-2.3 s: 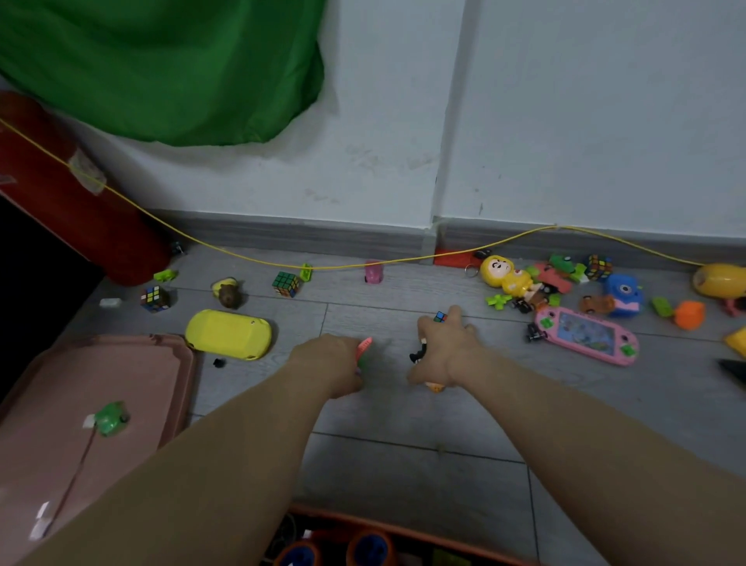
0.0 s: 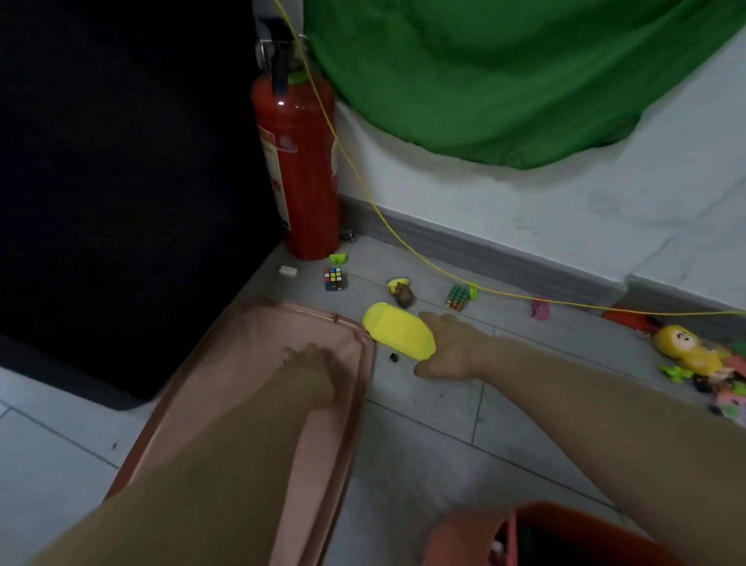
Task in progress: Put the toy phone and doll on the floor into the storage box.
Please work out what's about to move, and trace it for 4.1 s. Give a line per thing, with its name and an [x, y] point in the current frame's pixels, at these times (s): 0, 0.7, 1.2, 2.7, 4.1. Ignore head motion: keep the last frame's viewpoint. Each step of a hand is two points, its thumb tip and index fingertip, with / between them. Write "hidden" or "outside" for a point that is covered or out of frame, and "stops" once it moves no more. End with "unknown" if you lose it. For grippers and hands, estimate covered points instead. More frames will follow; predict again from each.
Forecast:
yellow toy phone: [399, 330] [427, 346] [453, 356] [491, 306] [455, 315]
lime green brick: [473, 291] [473, 291] [473, 291] [473, 291] [476, 308]
left hand: [324, 387]/[313, 345] [407, 350]/[387, 330] [414, 336]/[411, 325] [471, 307]/[457, 292] [414, 321]/[409, 300]
right hand: [410, 374]/[417, 321] [439, 384]/[441, 318] [457, 386]/[462, 330] [507, 328]/[503, 314] [477, 334]/[471, 307]

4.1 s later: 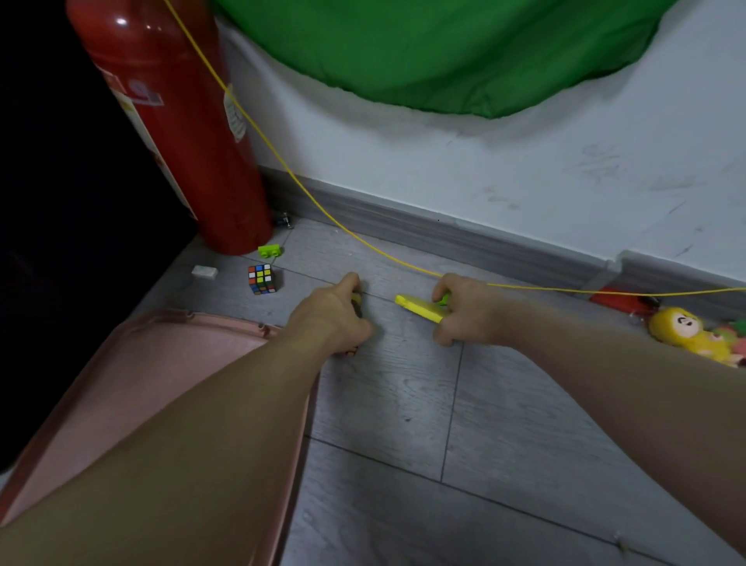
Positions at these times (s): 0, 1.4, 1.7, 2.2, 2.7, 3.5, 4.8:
yellow toy phone: [420, 308] outside stops
orange storage box: outside outside outside [454, 465] [403, 444] [512, 471] [512, 471]
lime green brick: [443, 300] outside outside outside hidden hidden hidden
left hand: [366, 324]/[359, 298] outside outside [543, 350]/[509, 333] [512, 378]/[497, 339] [227, 269]/[215, 266] [298, 287]/[264, 230]
right hand: [443, 335]/[436, 301] outside outside [735, 462]/[694, 406] [663, 321]/[676, 370] [448, 253]/[456, 287] [317, 246]/[303, 210]

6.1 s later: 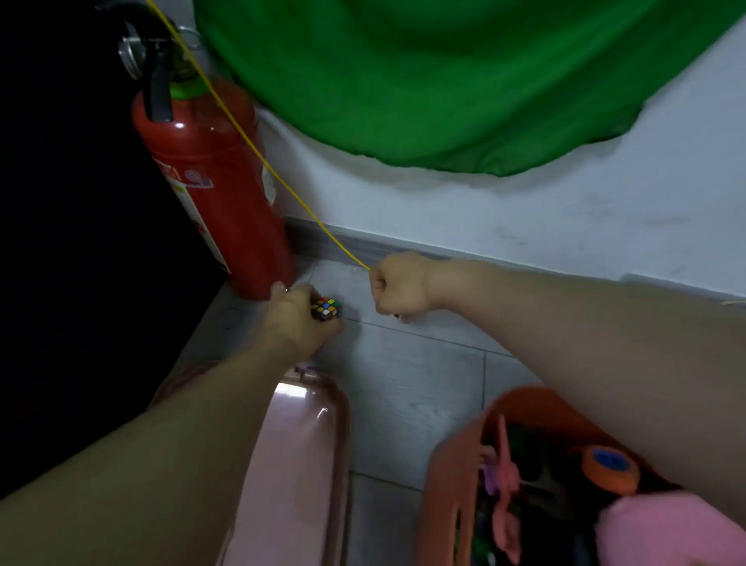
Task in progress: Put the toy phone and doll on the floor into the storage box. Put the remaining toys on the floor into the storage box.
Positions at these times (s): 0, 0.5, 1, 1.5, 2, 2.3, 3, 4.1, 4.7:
multicolored puzzle cube: [325, 309] outside outside stops
left hand: [342, 325]/[321, 310] outside outside outside outside outside outside outside outside
right hand: [390, 298]/[386, 308] outside/[732, 321] outside outside outside outside outside outside outside

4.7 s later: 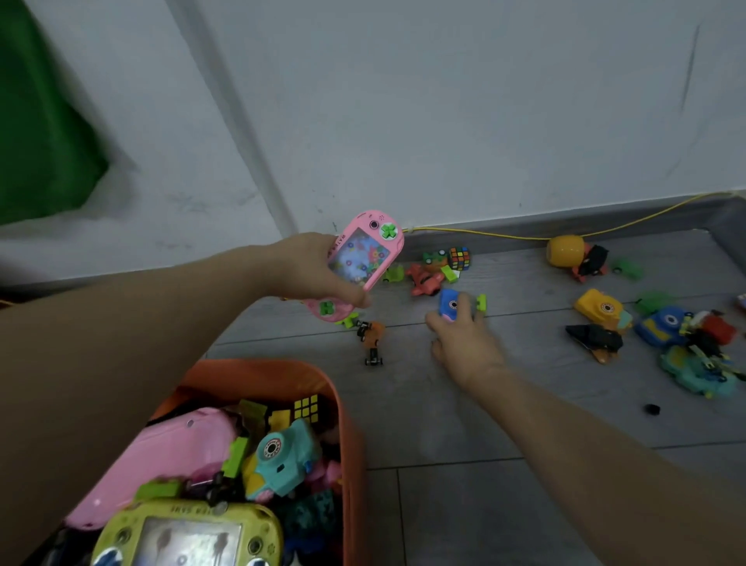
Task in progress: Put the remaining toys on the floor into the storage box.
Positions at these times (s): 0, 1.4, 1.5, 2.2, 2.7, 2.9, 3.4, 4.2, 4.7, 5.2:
pink toy phone with green buttons: [357, 261] outside stops
scrambled puzzle cube: [459, 258] [459, 258] [459, 258] [459, 258] [459, 258] [459, 258] [455, 260] [452, 286] hidden hidden
blue toy camera: [452, 306] outside stops
coral toy airplane: [425, 279] [425, 279] [425, 279] [425, 279] [425, 279] [425, 279] [425, 279] [431, 305] [432, 311] [390, 303]
lime green brick: [481, 303] [481, 303] [481, 303] [481, 303] [464, 292] [459, 289] hidden hidden hidden hidden
lime toy car: [394, 274] [394, 274] [394, 274] [394, 274] [394, 274] [394, 274] [394, 274] [404, 283] [413, 284] hidden
lime and white brick: [450, 274] [450, 274] [450, 274] [450, 274] [450, 274] [450, 274] [450, 274] [450, 274] [450, 274] [455, 316]
orange toy with black wheels: [372, 341] [372, 341] [372, 341] [372, 341] [384, 334] [394, 335] [394, 322] hidden hidden hidden
right hand: [440, 335]/[434, 316] [237, 391]/[186, 399] [302, 316]/[266, 316] [476, 340]/[496, 289] [467, 295]/[475, 288] [463, 283]/[463, 282] [439, 263]/[452, 247] [438, 279]/[448, 276] [466, 285]/[475, 284] [458, 290]/[464, 293]

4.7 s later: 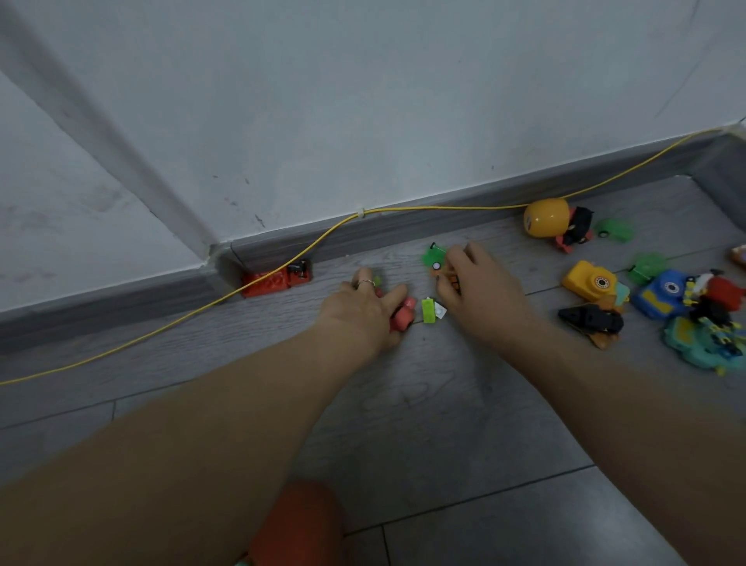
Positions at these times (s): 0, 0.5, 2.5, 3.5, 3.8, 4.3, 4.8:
coral toy airplane: [403, 314] [350, 314] outside stops
lime and white brick: [432, 309] [432, 317] outside stops
small black wheel piece: hidden hidden [296, 442] [370, 312] [320, 313] [260, 323] [253, 326]
left hand: [400, 324]/[393, 285] [356, 334]/[342, 308] [275, 427]/[282, 385] [370, 321]/[371, 284] [329, 322]/[315, 287] [265, 327]/[253, 315] [255, 330]/[247, 323]
right hand: [440, 276]/[451, 272] [433, 287]/[440, 288] [400, 361]/[394, 324] [404, 268]/[410, 267] [362, 285]/[363, 266] [298, 299]/[281, 263] [269, 303]/[271, 269]

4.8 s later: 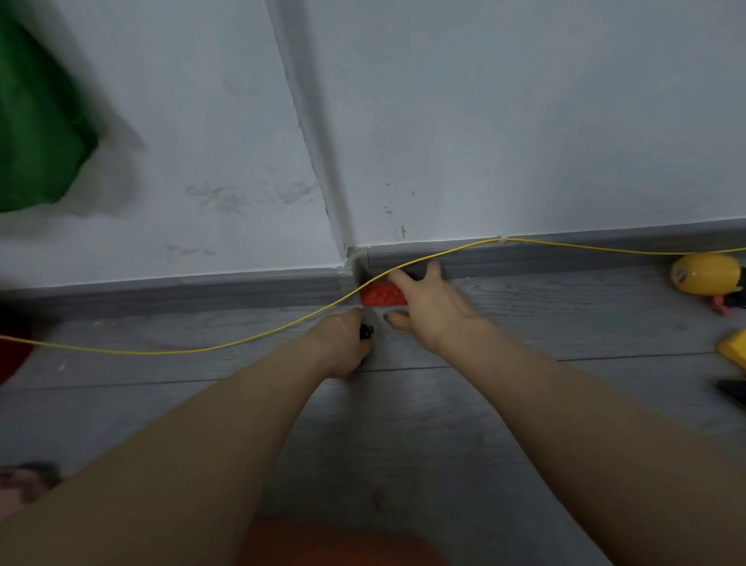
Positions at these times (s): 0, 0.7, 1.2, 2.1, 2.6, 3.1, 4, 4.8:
flat red brick: [382, 294] [412, 340] [412, 340] outside outside hidden hidden hidden
green toy car: hidden [487, 403] [465, 391] outside outside outside hidden hidden
small black wheel piece: [366, 331] [376, 347] [363, 370] outside hidden hidden hidden hidden
left hand: [370, 336]/[359, 327] [378, 357]/[367, 357] [365, 390]/[354, 389] outside outside/[459, 559] outside/[671, 542] outside outside
right hand: [388, 312]/[393, 278] [450, 364]/[466, 356] [414, 360]/[405, 302] unknown

